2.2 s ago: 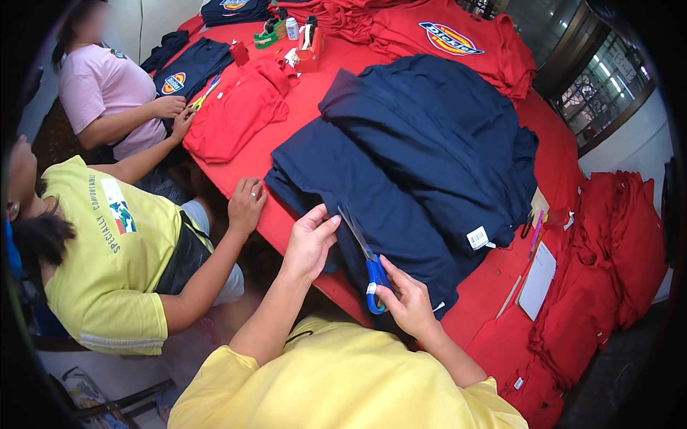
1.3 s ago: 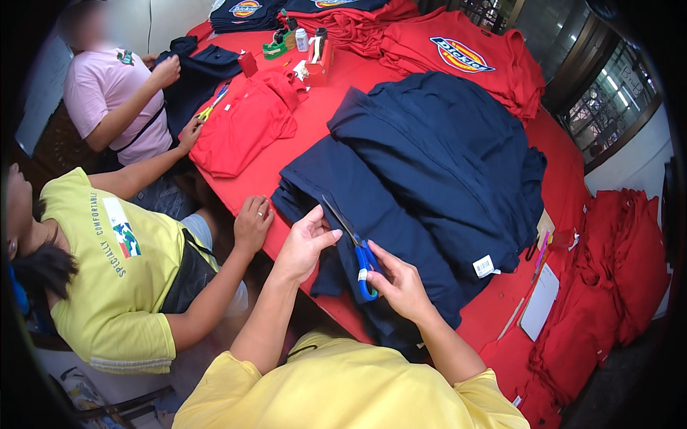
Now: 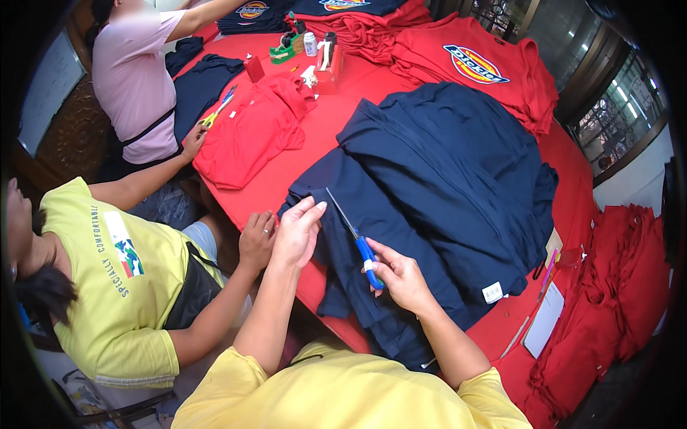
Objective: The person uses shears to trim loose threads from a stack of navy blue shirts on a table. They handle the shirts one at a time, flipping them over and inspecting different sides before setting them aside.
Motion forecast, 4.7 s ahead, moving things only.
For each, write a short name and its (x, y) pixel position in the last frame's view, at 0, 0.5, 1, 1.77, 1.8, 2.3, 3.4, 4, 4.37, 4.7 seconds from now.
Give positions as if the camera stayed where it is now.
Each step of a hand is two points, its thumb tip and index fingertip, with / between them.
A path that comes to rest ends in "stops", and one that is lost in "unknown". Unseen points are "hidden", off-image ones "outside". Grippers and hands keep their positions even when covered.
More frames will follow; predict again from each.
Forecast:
blue-handled shears: (359, 238) (351, 226) (350, 218) (349, 209) (349, 208) (348, 204) (344, 202) (353, 201) stops
navy blue shirt: (383, 236) (383, 230) (386, 229) (388, 223) (388, 222) (387, 222) (385, 221) (391, 217) stops
left hand: (326, 206)/(325, 190) (327, 204)/(326, 182) (321, 191)/(324, 177) (323, 185)/(327, 169) (323, 186)/(328, 169) (328, 187)/(330, 170) (320, 180)/(324, 165) (332, 195)/(329, 162) (320, 175)/(325, 163) (329, 181)/(331, 166)
right hand: (369, 266)/(367, 243) (362, 253)/(359, 230) (358, 245)/(358, 223) (357, 240)/(364, 207) (356, 239)/(363, 205) (355, 236)/(363, 202) (352, 232)/(359, 199) (367, 224)/(359, 204) (363, 231)/(370, 200) (361, 230)/(365, 202)

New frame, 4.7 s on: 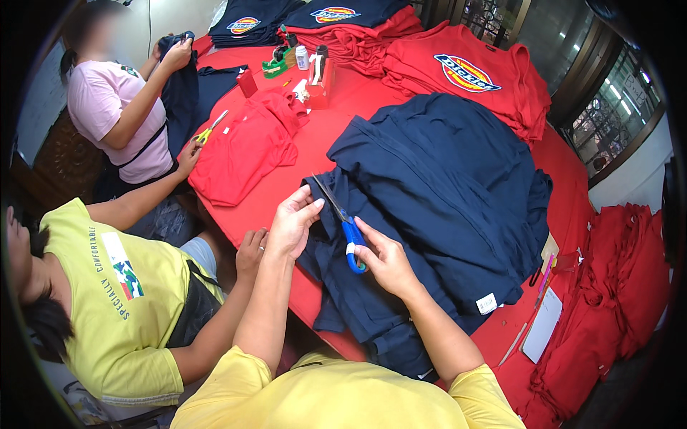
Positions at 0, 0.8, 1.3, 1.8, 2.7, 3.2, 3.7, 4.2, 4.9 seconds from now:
blue-handled shears: (347, 221) (363, 235) (371, 263) (577, 294) (526, 238) (454, 348) (425, 368) (413, 385) (414, 383)
navy blue shirt: (386, 236) (399, 237) (398, 245) (473, 197) (446, 204) stops
left hand: (322, 199)/(324, 184) (338, 206)/(341, 186) (321, 193)/(317, 183) (424, 101)/(412, 61) (381, 296)/(367, 293) (369, 328)/(382, 318) (393, 342)/(388, 317) (388, 359)/(394, 354) (393, 367)/(400, 354)
right hand: (356, 247)/(359, 219) (376, 256)/(362, 238) (377, 300)/(381, 264) (552, 313)/(577, 287) (509, 255)/(531, 238) (445, 368)/(461, 345) (422, 394)/(431, 362) (413, 407)/(427, 381) (417, 402)/(426, 380)

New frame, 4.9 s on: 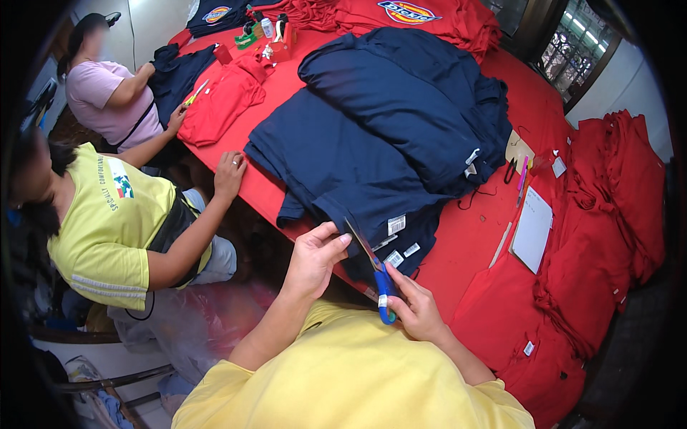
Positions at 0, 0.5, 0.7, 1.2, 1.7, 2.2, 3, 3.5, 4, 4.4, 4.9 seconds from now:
blue-handled shears: (378, 267) (377, 260) (379, 262) (377, 264) (370, 257) (359, 243) (344, 215) (332, 200) (321, 186) (323, 181) (319, 173)
navy blue shirt: (348, 172) (347, 171) (347, 173) (345, 176) (345, 174) (343, 172) (337, 167) (336, 162) (334, 158) stops
left hand: (346, 237)/(352, 224) (351, 242)/(355, 220) (344, 233)/(344, 209) (347, 242)/(346, 212) (338, 234)/(340, 210) (330, 222)/(328, 193) (313, 191)/(315, 170) (304, 178)/(305, 157) (294, 163)/(297, 146) (288, 154)/(290, 141) (293, 156)/(293, 136)
right hand: (388, 296)/(390, 262) (388, 289)/(388, 254) (391, 291)/(387, 261) (388, 294)/(383, 264) (382, 286)/(380, 254) (374, 267)/(369, 238) (354, 242)/(352, 216) (344, 225)/(341, 197) (332, 210)/(330, 179) (335, 207)/(332, 184) (333, 196)/(328, 173)

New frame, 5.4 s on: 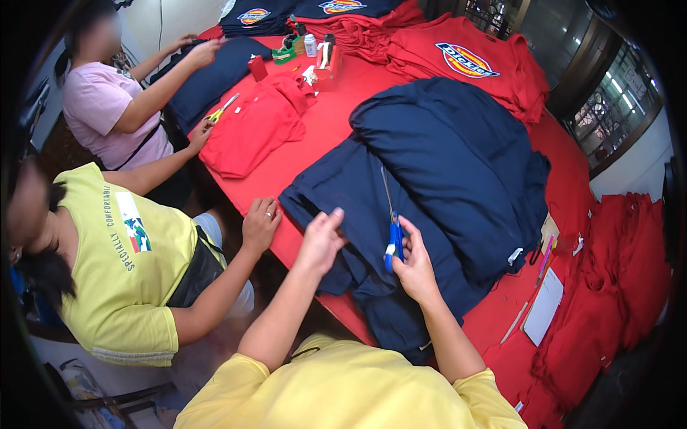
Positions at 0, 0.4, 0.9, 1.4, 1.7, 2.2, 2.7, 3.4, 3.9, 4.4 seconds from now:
blue-handled shears: (394, 221) (393, 197) (355, 209) (379, 202) (435, 281) (430, 317) (401, 309) (507, 290) (445, 309) (423, 336)
navy blue shirt: (371, 230) (368, 226) (372, 220) (372, 223) (377, 225) (460, 201) stops
left hand: (337, 212)/(344, 210) (304, 184)/(304, 182) (315, 183)/(319, 176) (313, 179)/(309, 173) (294, 186)/(289, 176) (376, 278)/(385, 262) (308, 341)/(306, 332) (351, 256)/(342, 257) (334, 219)/(351, 225) (376, 308)/(364, 317)
right hand: (389, 257)/(400, 219) (393, 230)/(402, 196) (365, 236)/(368, 202) (388, 230)/(388, 201) (436, 313)/(444, 272) (417, 344)/(435, 309) (400, 329)/(402, 296) (484, 306)/(504, 282) (438, 333)/(447, 303) (421, 361)/(425, 331)

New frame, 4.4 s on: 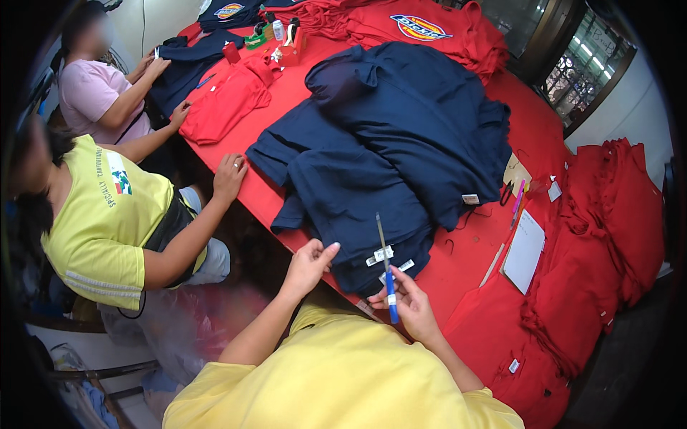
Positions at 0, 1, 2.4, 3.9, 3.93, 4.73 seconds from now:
blue-handled shears: (388, 272) (377, 279) (380, 273) (372, 271) (372, 269) (372, 253)
left hand: (337, 246)/(327, 258) (348, 237)/(354, 221) (358, 239)/(362, 224) (349, 246)/(351, 218) (351, 248)/(353, 219) (345, 230)/(346, 206)
right hand: (388, 300)/(389, 267) (379, 309)/(391, 275) (381, 303)/(389, 268) (382, 296)/(381, 263) (381, 294)/(381, 262) (379, 281)/(378, 251)

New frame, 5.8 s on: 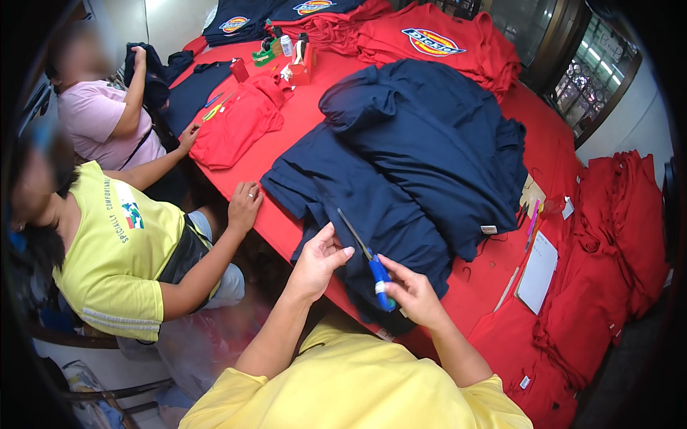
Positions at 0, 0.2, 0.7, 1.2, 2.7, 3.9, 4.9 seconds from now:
blue-handled shears: (372, 258) (388, 239) (400, 245) (420, 251) (399, 265) (385, 290) (410, 289)
navy blue shirt: (365, 212) (361, 214) (360, 219) (352, 210) (421, 155) stops
navy blue shirt: hidden hidden hidden hidden (356, 217) (356, 217) (360, 204)
left hand: (353, 251)/(351, 219) (364, 262)/(361, 231) (284, 174)/(298, 170) (253, 148)/(259, 146) (331, 250)/(325, 239) (349, 234)/(348, 233) (378, 243)/(385, 235)
right hand: (385, 284)/(381, 257) (394, 271)/(392, 242) (400, 279)/(402, 241) (422, 286)/(424, 250) (403, 288)/(402, 260) (385, 321)/(395, 288) (409, 318)/(424, 288)

